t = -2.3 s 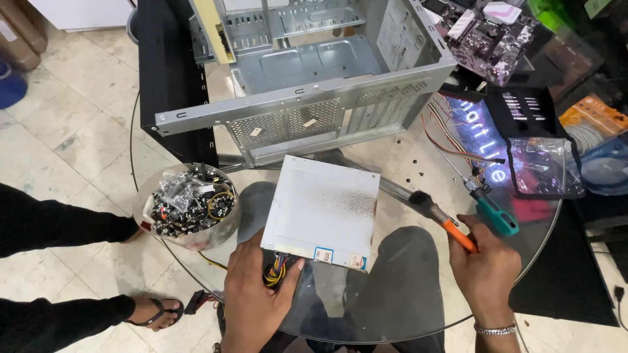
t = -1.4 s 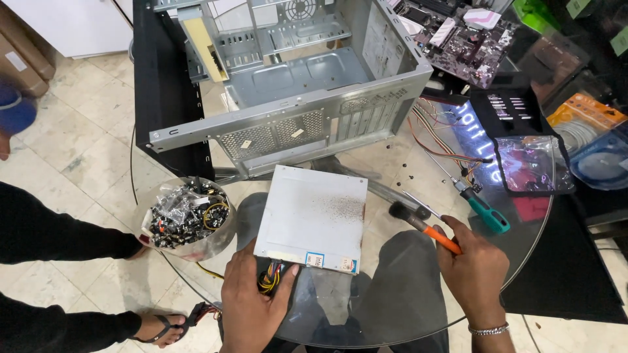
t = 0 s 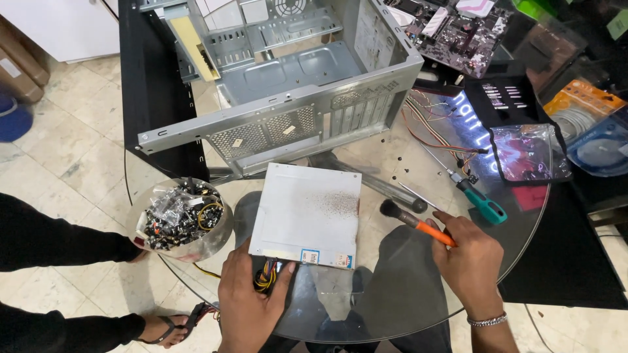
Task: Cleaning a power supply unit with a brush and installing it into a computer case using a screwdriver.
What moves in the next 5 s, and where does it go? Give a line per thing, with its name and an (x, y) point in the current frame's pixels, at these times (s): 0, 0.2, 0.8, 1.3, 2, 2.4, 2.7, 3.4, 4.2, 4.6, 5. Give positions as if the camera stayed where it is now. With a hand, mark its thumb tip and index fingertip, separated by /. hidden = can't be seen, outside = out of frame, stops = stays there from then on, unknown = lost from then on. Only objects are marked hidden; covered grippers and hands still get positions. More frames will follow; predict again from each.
grey power supply unit with cables: (307, 216) (307, 216) (288, 234) (297, 224) (287, 226) (308, 228) (305, 228) (308, 228) (307, 225) (313, 230) (318, 227)
orange-handled brush: (422, 226) (432, 222) (454, 208) (375, 218) (380, 229) (376, 204) (367, 198) (275, 224) (385, 205) (484, 246) (464, 265)
left hand: (290, 265)/(256, 240) (283, 266)/(255, 239) (325, 291)/(239, 241) (332, 279)/(288, 232) (292, 259)/(284, 236) (355, 286)/(270, 219) (346, 279)/(255, 222) (348, 277)/(243, 231) (348, 281)/(256, 224) (350, 283)/(260, 225) (366, 290)/(292, 228)
right hand: (435, 230)/(437, 216) (431, 240)/(442, 219) (463, 221)/(465, 198) (351, 245)/(350, 224) (353, 242)/(348, 223) (348, 224)/(344, 204) (347, 209)/(343, 192) (263, 233)/(252, 226) (376, 236)/(367, 215) (431, 222)/(446, 221) (418, 243)/(429, 235)

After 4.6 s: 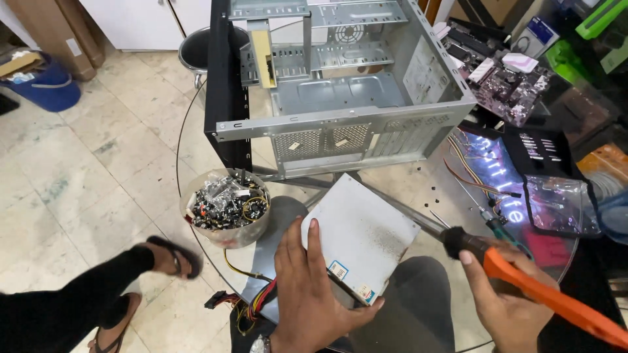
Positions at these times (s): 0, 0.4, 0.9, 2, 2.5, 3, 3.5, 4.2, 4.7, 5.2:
grey power supply unit with cables: (359, 237) (353, 236) (348, 236) (361, 260) (350, 239) (361, 245) (375, 243) (390, 249) (380, 253) (380, 253)
orange-handled brush: (520, 282) (497, 298) (464, 277) (395, 264) (481, 258) (473, 300) (476, 300) (404, 290) (425, 256) (449, 254)
clear plastic tub of screws and small parts: (226, 207) (226, 207) (226, 207) (226, 207) (226, 207) (226, 207) (226, 207) (226, 207) (226, 207) (219, 218)
left hand: (384, 295)/(314, 223) (394, 307)/(339, 232) (392, 308)/(320, 227) (370, 338)/(324, 246) (342, 301)/(351, 290) (368, 323)/(345, 306) (362, 322)/(335, 297) (363, 303)/(305, 242) (240, 257)/(186, 216) (231, 249)/(195, 263)
right hand: (468, 252)/(482, 253) (452, 269)/(464, 264) (416, 278)/(413, 268) (355, 252)/(355, 245) (436, 240)/(433, 215) (441, 275)/(448, 249) (450, 285)/(461, 261) (374, 281)/(379, 302) (386, 259)/(390, 243) (412, 259)/(415, 230)

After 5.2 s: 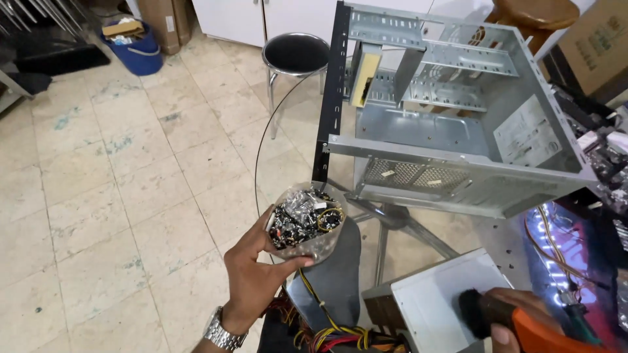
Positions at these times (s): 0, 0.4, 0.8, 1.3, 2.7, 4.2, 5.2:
grey power supply unit with cables: (444, 304) (444, 304) (444, 304) (444, 304) (458, 303) (406, 284) (429, 322)
orange-handled brush: (535, 331) (492, 337) (485, 333) hidden outside outside outside
clear plastic tub of screws and small parts: (304, 224) (272, 219) (258, 172) (288, 149) (295, 159) stops
left hand: (310, 257)/(276, 261) (277, 255)/(243, 266) (266, 203)/(244, 206) (298, 177)/(272, 179) (458, 335)/(459, 282) (480, 350)/(458, 257) outside/(489, 329)
right hand: (487, 323)/(495, 293) (517, 340)/(504, 323) (552, 325)/(535, 317) unknown

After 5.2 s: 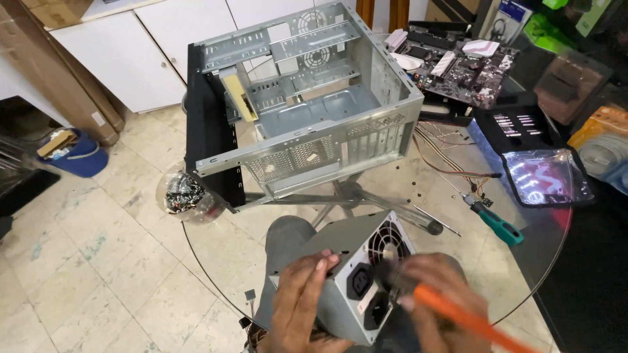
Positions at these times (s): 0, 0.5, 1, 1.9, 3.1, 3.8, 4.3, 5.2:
grey power supply unit with cables: (351, 277) (334, 276) (337, 273) (335, 271) (328, 271) (323, 274) (324, 271) (347, 275)
orange-handled brush: (442, 306) (410, 305) (395, 330) outside (370, 349) (398, 314) (404, 322) (472, 271)
left hand: (360, 322)/(321, 262) (353, 322)/(320, 281) (353, 315)/(317, 284) (344, 328)/(323, 288) (335, 313)/(313, 284) (329, 317)/(311, 286) (332, 308)/(305, 283) (370, 330)/(362, 316)
right hand: (405, 293)/(395, 270) (379, 281)/(380, 264) (387, 305)/(377, 292) outside/(346, 336) (383, 331)/(367, 298) (376, 286)/(375, 268) (384, 301)/(381, 285) (434, 258)/(432, 246)

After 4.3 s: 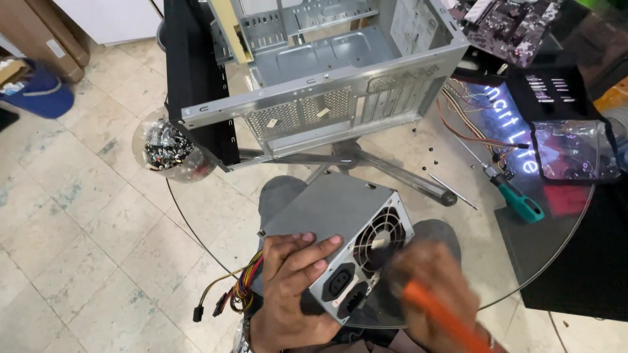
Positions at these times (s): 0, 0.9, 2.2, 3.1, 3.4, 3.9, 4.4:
grey power supply unit with cables: (336, 243) (352, 242) (372, 234) (359, 239) (357, 227) (360, 225) (365, 227)
orange-handled brush: (430, 304) (499, 247) (494, 210) (411, 231) (349, 284) (336, 284) (351, 291)
left hand: (350, 288)/(323, 264) (386, 307)/(381, 295) (422, 312)/(443, 282) (361, 293)/(325, 203) (355, 291)/(315, 197) (358, 294)/(300, 200) (362, 291)/(313, 203)
right hand: (407, 280)/(403, 261) (456, 231)/(453, 217) (449, 196)/(442, 213) (379, 236)/(371, 214) (343, 252)/(323, 232) (338, 257)/(314, 239) (339, 264)/(324, 239)

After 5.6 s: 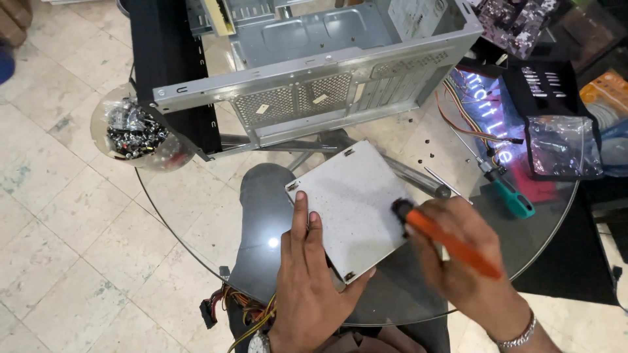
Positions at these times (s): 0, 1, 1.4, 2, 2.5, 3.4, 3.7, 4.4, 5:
grey power supply unit with cables: (351, 211) (353, 212) (366, 235) (372, 236) (400, 230) (405, 239) (414, 250) (401, 253) (410, 243)
orange-handled brush: (444, 238) (411, 246) (438, 215) (518, 171) (520, 233) (509, 240) (565, 246) (470, 204) (402, 332)
left hand: (373, 261)/(318, 215) (368, 273)/(283, 196) (391, 292)/(307, 229) (389, 301)/(308, 233) (389, 295)/(393, 294) (401, 318)/(411, 317) (407, 334)/(353, 298) (401, 307)/(354, 237) (401, 308)/(354, 240)
right hand: (406, 245)/(406, 226) (377, 243)/(379, 222) (383, 224)/(381, 199) (447, 172)/(458, 181) (485, 209)/(466, 216) (478, 221)/(451, 249) (513, 222)/(502, 220) (423, 234)/(419, 215) (398, 289)/(379, 265)

